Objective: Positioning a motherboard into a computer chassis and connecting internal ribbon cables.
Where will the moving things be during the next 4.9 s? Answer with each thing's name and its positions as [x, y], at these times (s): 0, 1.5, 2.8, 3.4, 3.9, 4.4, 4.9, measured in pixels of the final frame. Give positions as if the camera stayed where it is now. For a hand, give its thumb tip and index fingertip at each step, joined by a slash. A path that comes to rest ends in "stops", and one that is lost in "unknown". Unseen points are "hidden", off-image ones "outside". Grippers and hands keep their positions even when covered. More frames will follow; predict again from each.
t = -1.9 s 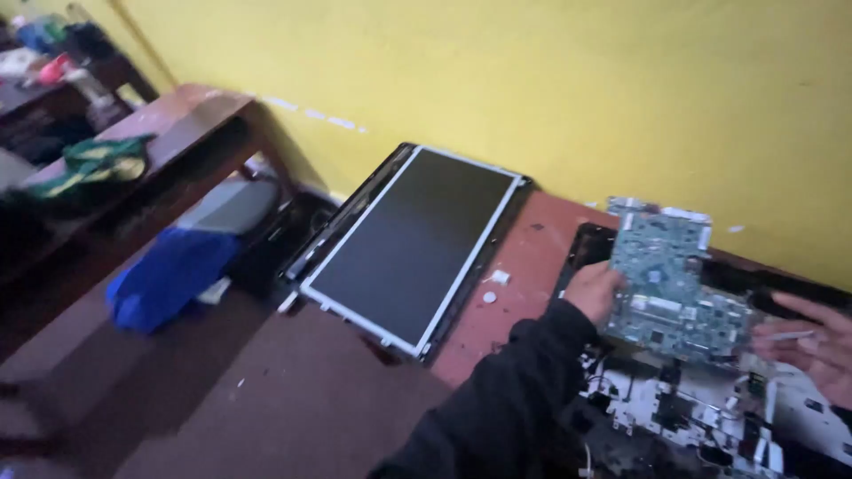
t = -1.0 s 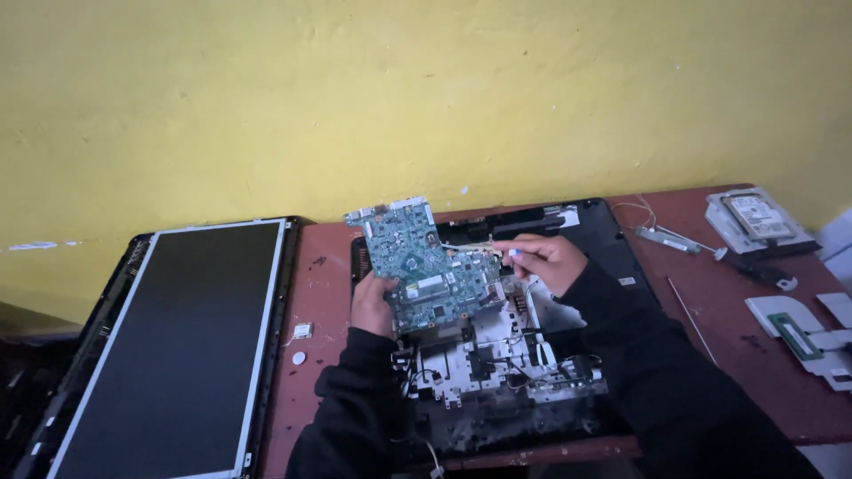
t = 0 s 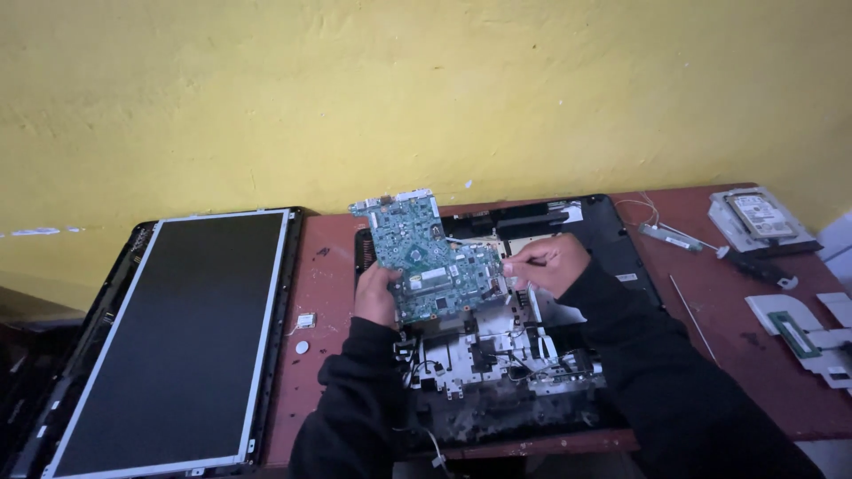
white ribbon cable with blue tip: [510, 271] [510, 253] [504, 274] [508, 279] [501, 277] stops
left hand: [386, 273]/[389, 262] [388, 274]/[391, 270] [384, 277]/[390, 271] [391, 282]/[394, 283] [389, 278]/[391, 276] [390, 276]/[396, 271] [394, 275]/[402, 270]
right hand: [506, 269]/[505, 265] [519, 250]/[512, 249] [504, 278]/[504, 268] [509, 285]/[512, 255] [507, 281]/[511, 255] [498, 285]/[496, 261] [499, 283]/[504, 256]

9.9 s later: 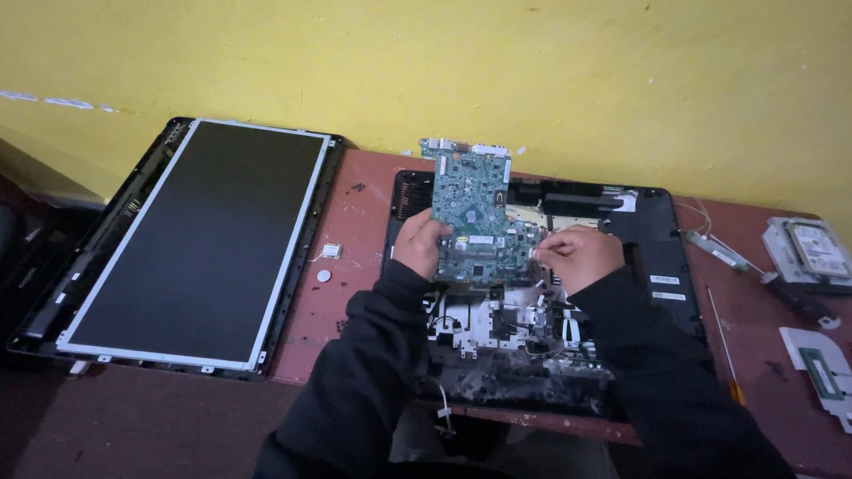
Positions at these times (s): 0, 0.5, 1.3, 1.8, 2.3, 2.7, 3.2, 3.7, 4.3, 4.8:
left hand: [443, 227]/[449, 234] [444, 227]/[446, 230] [431, 233]/[435, 230] [423, 232]/[427, 231] [427, 234]/[435, 229] [429, 232]/[441, 224] [426, 232]/[436, 226] [438, 227]/[445, 222] stops

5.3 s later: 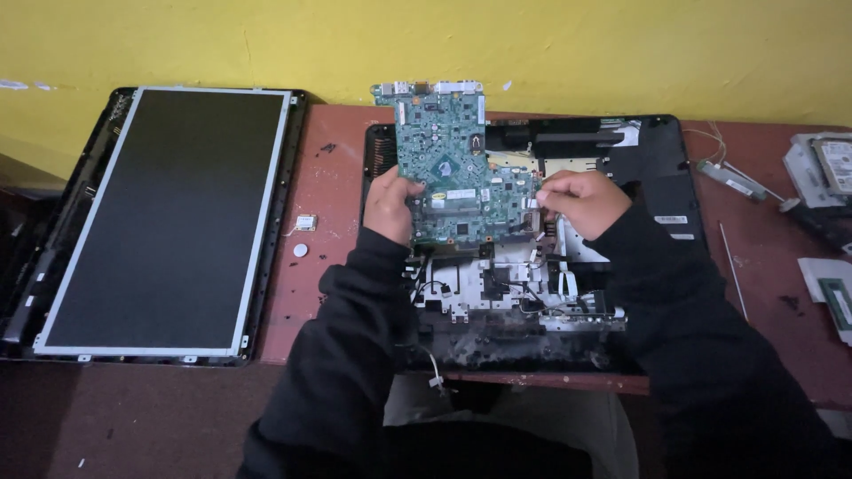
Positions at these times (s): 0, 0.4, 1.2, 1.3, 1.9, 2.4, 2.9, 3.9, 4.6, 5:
green motherboard: [451, 170] [446, 171] [431, 178] [430, 185] [429, 260] [433, 255] [440, 232] [441, 239] stops
white ribbon cable with blue tip: [532, 202] [539, 199] [550, 181] [553, 177] [561, 242] [550, 216] stops
left hand: [408, 190]/[417, 186] [398, 194]/[410, 185] [389, 190]/[383, 162] [387, 192]/[381, 166] [437, 296]/[414, 270] [442, 285]/[417, 262] [451, 266]/[422, 233] [422, 249]/[414, 241] [421, 257]/[415, 244] [424, 261]/[419, 236]
right hand: [543, 198]/[536, 197] [548, 187]/[542, 179] [559, 185]/[551, 176] [558, 186]/[549, 176] [557, 257]/[536, 213] [550, 264]/[550, 247] [576, 290]/[572, 285] [594, 328]/[587, 315] [572, 309]/[570, 310] [577, 315]/[563, 307]

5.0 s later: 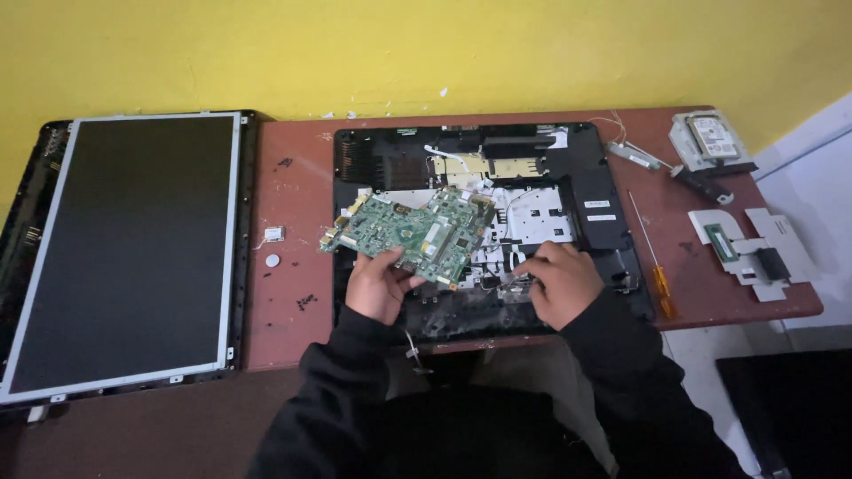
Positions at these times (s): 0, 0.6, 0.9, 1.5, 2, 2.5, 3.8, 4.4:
green motherboard: [413, 234] [412, 233] [412, 227] [439, 211] [437, 213] [438, 205] stops
short white ribbon cable: [515, 259] [516, 262] [493, 250] [498, 242] [504, 241] [495, 241] stops
left hand: [395, 254]/[386, 233] [393, 253]/[386, 233] [404, 249]/[394, 230] [450, 233]/[439, 235] [429, 235]/[430, 234] [446, 224]/[428, 236] [442, 225]/[424, 232] [440, 223]/[417, 238]
right hand: [535, 282]/[523, 277] [524, 270]/[521, 264] [493, 251]/[492, 243] [489, 249]/[502, 252] [505, 247]/[500, 224] [492, 245]/[495, 241] [493, 246]/[501, 240] [495, 244]/[494, 249]

